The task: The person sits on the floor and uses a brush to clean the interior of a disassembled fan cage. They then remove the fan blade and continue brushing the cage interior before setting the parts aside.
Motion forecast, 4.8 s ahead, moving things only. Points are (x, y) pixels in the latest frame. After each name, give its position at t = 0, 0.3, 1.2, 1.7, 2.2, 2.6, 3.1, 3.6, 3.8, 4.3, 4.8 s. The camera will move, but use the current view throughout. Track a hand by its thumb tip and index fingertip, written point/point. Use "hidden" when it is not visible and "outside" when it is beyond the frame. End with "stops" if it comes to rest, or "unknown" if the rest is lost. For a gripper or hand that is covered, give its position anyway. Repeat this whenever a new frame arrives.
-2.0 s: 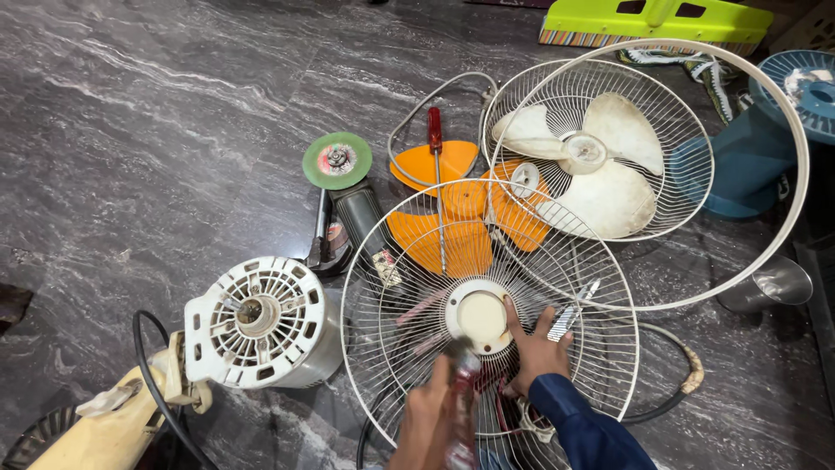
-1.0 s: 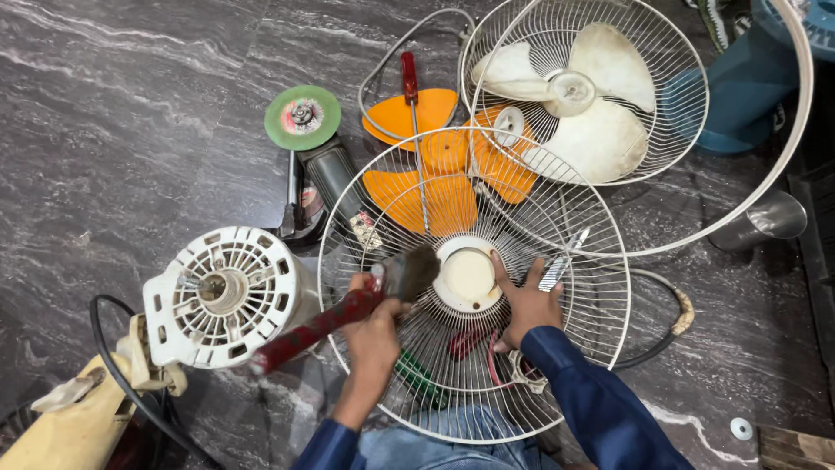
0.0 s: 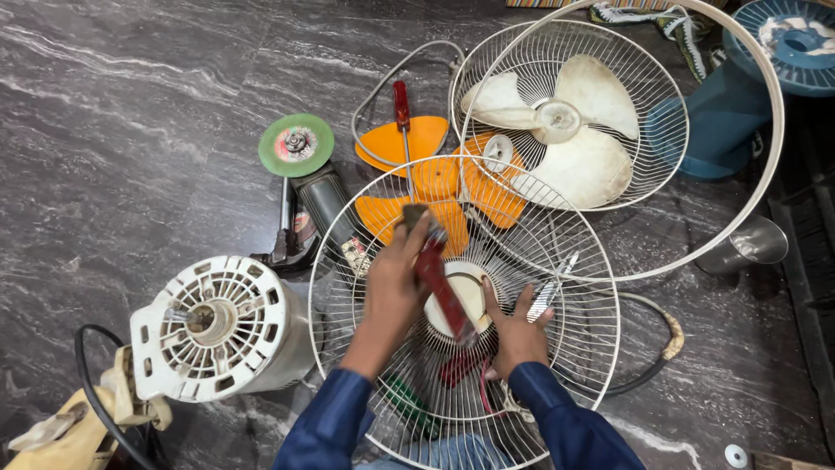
red-handled paint brush: (433, 268) (506, 267) (486, 253) (394, 309) (327, 228) (248, 214) (281, 220) (212, 254) stops
front fan grille with solid hub: (463, 307) (462, 305) (469, 309) (468, 303) (463, 302) (458, 300) (457, 299) (486, 303) (488, 279) (326, 131) (229, 130)
left hand: (435, 270)/(424, 213) (505, 268)/(514, 226) (483, 238)/(497, 221) (425, 316)/(414, 321) (330, 201)/(298, 210) (267, 185)/(210, 235) (335, 196)/(265, 209) (353, 247)/(317, 210) (343, 221)/(298, 189) (232, 199)/(151, 196) (212, 162)/(117, 194)
right hand: (490, 380)/(488, 284) (496, 346)/(497, 296) (498, 369)/(492, 305) (497, 363)/(489, 283) (509, 337)/(515, 318) (596, 338)/(622, 334) (555, 386)/(568, 356) (591, 389)/(599, 356) (599, 364)/(604, 338) (607, 355)/(595, 349) (535, 373)/(588, 335)

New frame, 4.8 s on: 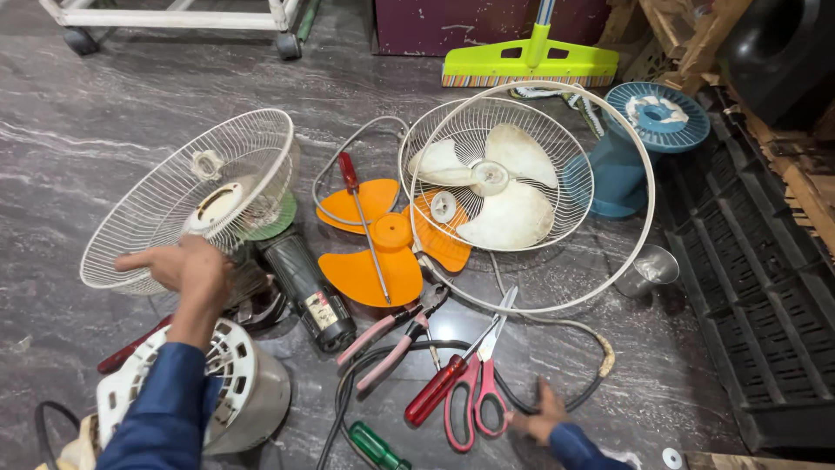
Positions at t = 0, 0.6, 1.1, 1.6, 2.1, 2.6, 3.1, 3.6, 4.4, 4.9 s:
front fan grille with solid hub: (198, 202) (176, 206) stops
rear fan grille with perforated hub: (497, 174) (497, 174) (494, 184) (510, 251) (516, 253) stops
white fan cage rim ring: (531, 196) (531, 196) (525, 194) (512, 248) (517, 252) (515, 253) (526, 234) (480, 171) (227, 199) (218, 203)
white three-blade fan propeller: (489, 179) (489, 179) (489, 179) (503, 249) stops
off-white plastic lock nut: (444, 206) (444, 206) (444, 206) (440, 278) stops
left hand: (181, 231)/(87, 267) (351, 232)/(320, 214) (458, 285)/(476, 240) (470, 354)/(493, 322) (433, 305)/(390, 301) (435, 306)/(391, 277) (480, 233)/(425, 216) (378, 214)/(338, 208) (235, 267)/(155, 284) (479, 323)/(459, 276)
right hand: (499, 409)/(544, 365) (510, 429)/(552, 366) (511, 432)/(550, 366) (508, 422)/(550, 366) (510, 419)/(549, 364) (512, 419)/(550, 366) (511, 420)/(550, 363) (507, 416)/(546, 361) (561, 350)/(591, 337) (516, 365)/(522, 335)

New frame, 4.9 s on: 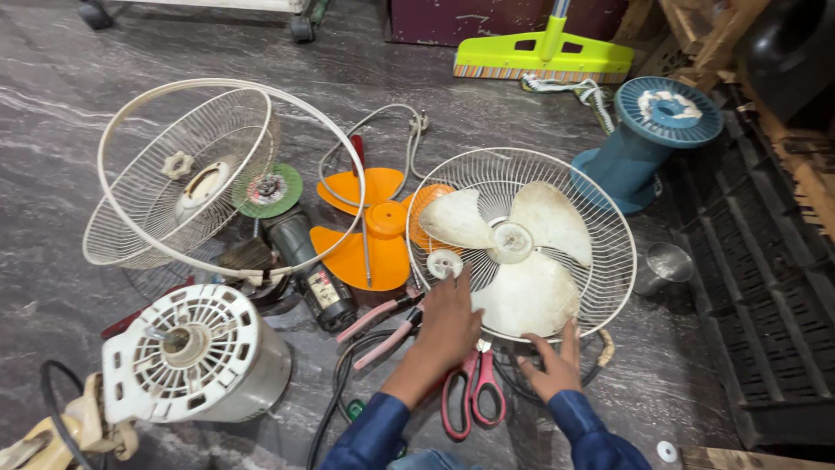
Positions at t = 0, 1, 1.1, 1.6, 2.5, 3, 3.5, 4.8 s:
rear fan grille with perforated hub: (521, 244) (531, 264) (530, 263) (527, 261) (526, 261) (526, 260) (527, 260) (538, 291)
white three-blade fan propeller: (511, 243) (417, 182) (361, 189) (303, 192) (355, 163) stops
off-white plastic lock nut: (444, 264) (444, 264) (444, 264) (444, 264) (444, 265) (419, 302) (391, 344) (410, 364)
round white blade cap: hidden (500, 332) (500, 332) (500, 332) (500, 332) (500, 332) (500, 332) (387, 388)
left hand: (480, 312)/(462, 264) (389, 256)/(369, 231) (355, 261)/(337, 237) (297, 268)/(272, 248) (446, 303)/(450, 265) (449, 286)/(459, 249) (390, 343)/(376, 306) (398, 385)/(373, 340)
right hand: (515, 355)/(522, 327) (542, 359)/(548, 346) (535, 357)/(539, 347) (531, 358)/(533, 353) (531, 354)/(527, 342) (529, 356)/(523, 345) (532, 359)/(583, 330) (555, 398)/(572, 387)

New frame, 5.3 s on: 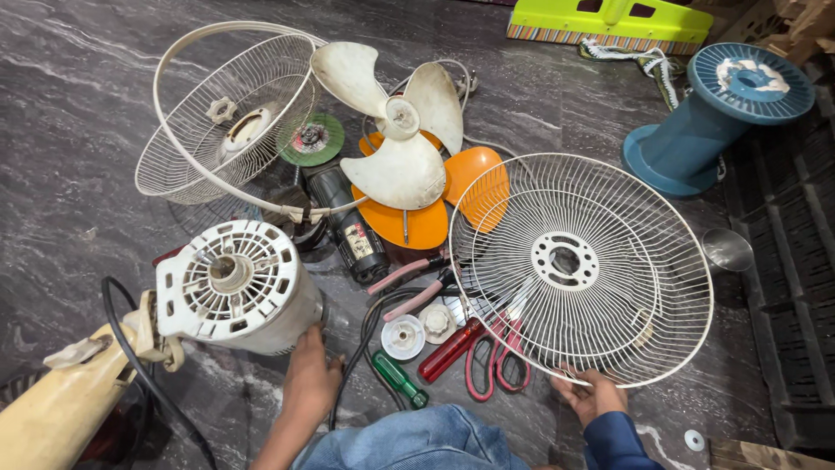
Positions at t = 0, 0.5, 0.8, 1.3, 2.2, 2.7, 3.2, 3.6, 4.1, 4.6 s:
red-handled paint brush: (235, 222) (235, 222) (235, 222) (256, 202) (207, 216) (267, 138) (511, 268) (530, 248) (552, 257) (527, 264)
rear fan grille with perforated hub: (577, 266) (577, 270) (579, 273) (580, 272) (573, 271) (564, 268) (557, 270) (558, 272) (543, 283) (531, 286)
left hand: (340, 356)/(321, 322) (324, 249)/(321, 234) (250, 218)/(247, 221) (262, 244)/(258, 235) (185, 252)/(170, 216) (204, 238)/(213, 194) (487, 246)/(514, 227) (551, 219)/(544, 176) (563, 278)/(535, 267) (525, 278)/(515, 270)
right hand: (582, 371)/(579, 365) (585, 375)/(578, 369) (581, 379)/(575, 369) (577, 380)/(620, 385) (564, 375)/(649, 352) (566, 371)/(578, 360) (586, 369)/(577, 375) (581, 376)/(574, 376) (563, 392)/(555, 391) (610, 376)/(627, 372)

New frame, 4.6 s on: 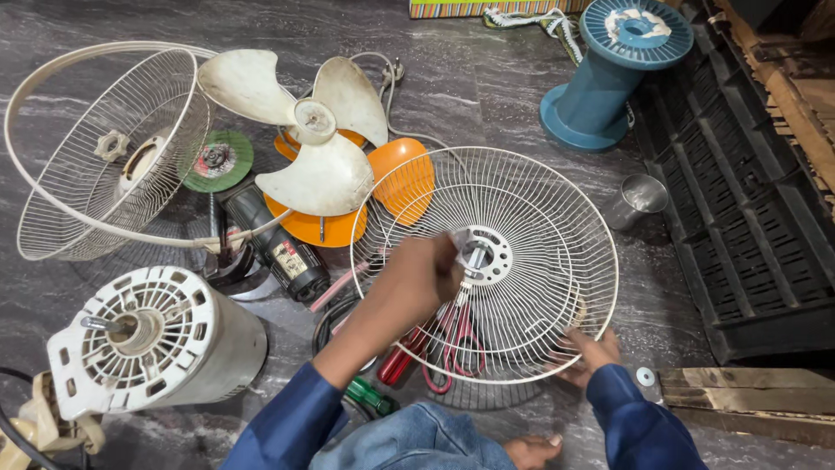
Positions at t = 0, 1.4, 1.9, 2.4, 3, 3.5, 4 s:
red-handled paint brush: (450, 255) (557, 315) (512, 217) (428, 313) (431, 260) (422, 232) (480, 282)
rear fan grille with perforated hub: (483, 262) (480, 267) (476, 294) (473, 286) (473, 279) (482, 259) (480, 258)
left hand: (460, 264)/(451, 257) (556, 342)/(541, 329) (544, 233)/(553, 208) (430, 320)/(429, 289) (439, 276)/(448, 239) (454, 226)/(449, 219) (499, 290)/(503, 274)
right hand: (569, 332)/(584, 325) (562, 347)/(583, 317) (579, 360)/(599, 321) (574, 342)/(612, 305) (574, 335)/(599, 304) (570, 329)/(592, 299) (568, 331)/(590, 302)

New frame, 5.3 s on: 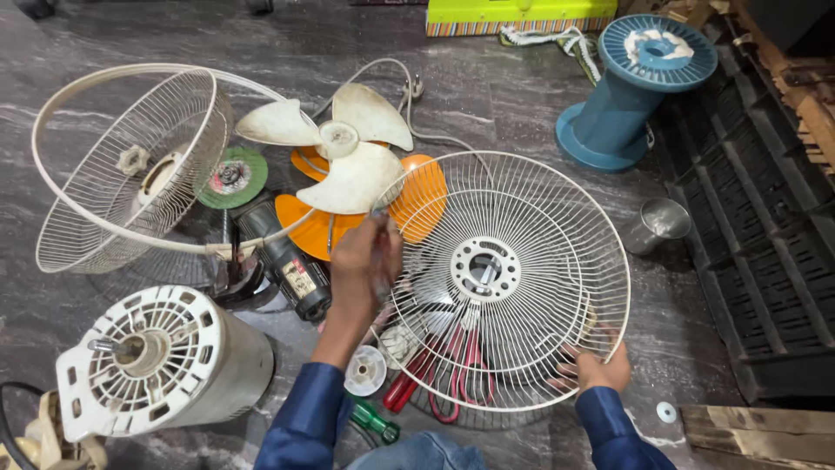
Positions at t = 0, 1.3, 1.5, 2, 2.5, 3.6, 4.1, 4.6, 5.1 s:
red-handled paint brush: (380, 251) (500, 349) (448, 326) (498, 343) (403, 257) (420, 269) (454, 302) (533, 330) (538, 301)
left hand: (393, 227)/(388, 223) (509, 336)/(497, 339) (465, 305)/(462, 306) (526, 349)/(513, 346) (427, 278)/(426, 260) (427, 283)/(438, 257) (480, 311)/(476, 305) (570, 310)/(562, 316) (535, 308)/(519, 297)

